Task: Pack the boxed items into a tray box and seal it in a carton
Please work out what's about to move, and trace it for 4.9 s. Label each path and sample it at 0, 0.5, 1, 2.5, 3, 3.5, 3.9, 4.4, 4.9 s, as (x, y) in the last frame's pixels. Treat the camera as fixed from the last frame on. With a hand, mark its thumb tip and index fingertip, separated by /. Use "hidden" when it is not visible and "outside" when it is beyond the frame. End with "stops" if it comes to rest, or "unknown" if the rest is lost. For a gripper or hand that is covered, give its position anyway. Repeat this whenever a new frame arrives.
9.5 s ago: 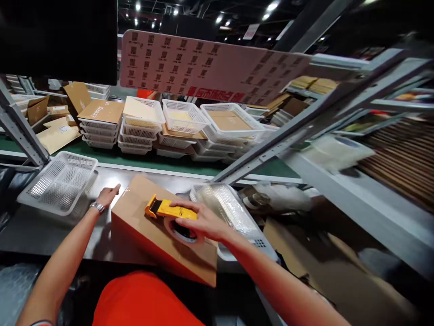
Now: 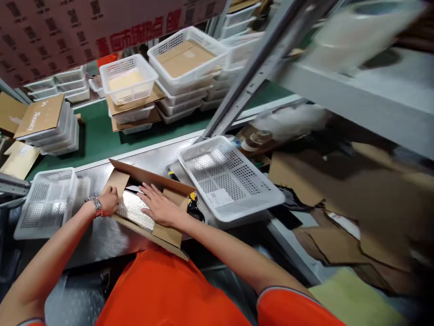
brown cardboard carton: (151, 208) (142, 209) (131, 211) stops
bubble-wrapped tray box: (136, 210) (141, 220) stops
bubble wrap sheet: hidden hidden hidden (53, 292) (41, 269) (31, 277) (33, 293) (65, 323) (91, 322)
bubble wrap roll: (75, 299) outside outside outside outside outside outside outside outside
left hand: (120, 206)/(120, 203) (44, 319)/(42, 309) outside outside outside unknown

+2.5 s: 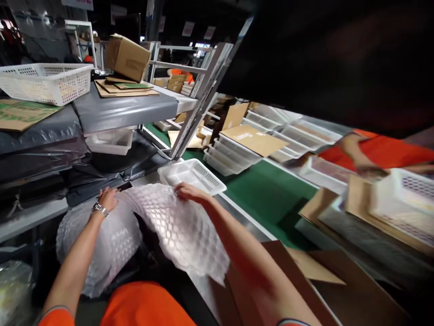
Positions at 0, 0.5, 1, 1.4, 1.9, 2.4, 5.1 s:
bubble wrap sheet: (186, 231) (184, 207) (176, 201) (173, 211) (178, 255) (158, 270) outside
bubble wrap roll: (98, 244) (95, 244) (92, 240) (89, 237) (89, 233) (99, 228) hidden
left hand: (117, 201)/(117, 190) (125, 202)/(125, 204) unknown
right hand: (175, 197)/(177, 197) (131, 202)/(131, 196) (125, 198)/(128, 199) (153, 177)/(157, 186) (142, 223)/(143, 225) (134, 212)/(139, 217) outside

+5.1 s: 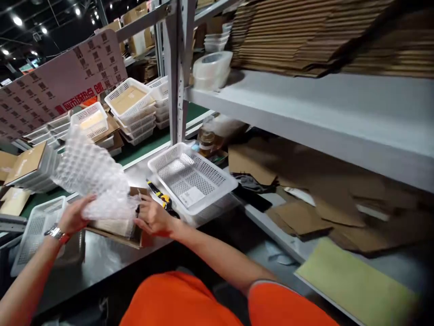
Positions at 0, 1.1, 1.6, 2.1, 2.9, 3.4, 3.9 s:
brown cardboard carton: (119, 231) (119, 231) (124, 224) (131, 217) (126, 210) stops
bubble wrap sheet: (92, 177) (109, 190) (111, 195) (110, 202) (123, 198) stops
right hand: (131, 222)/(140, 226) (131, 206)/(118, 193) (112, 208)/(120, 205) (102, 197)/(107, 197) unknown

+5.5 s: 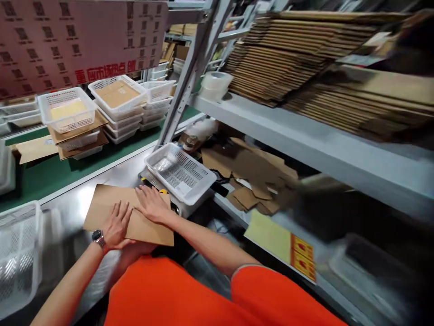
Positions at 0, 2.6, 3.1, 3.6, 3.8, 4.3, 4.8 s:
brown cardboard carton: (129, 219) hidden (140, 229) (140, 229) (140, 229) (136, 226) (130, 228)
yellow tape dispenser: (165, 197) (127, 204) (130, 208) (130, 209) (132, 210) (119, 206) (119, 207)
right hand: (134, 205)/(136, 190) (129, 196)/(130, 201) (133, 199)/(133, 202) (135, 217)/(134, 208) (131, 216)/(131, 209) (118, 212)/(121, 207) (120, 214)/(120, 207)

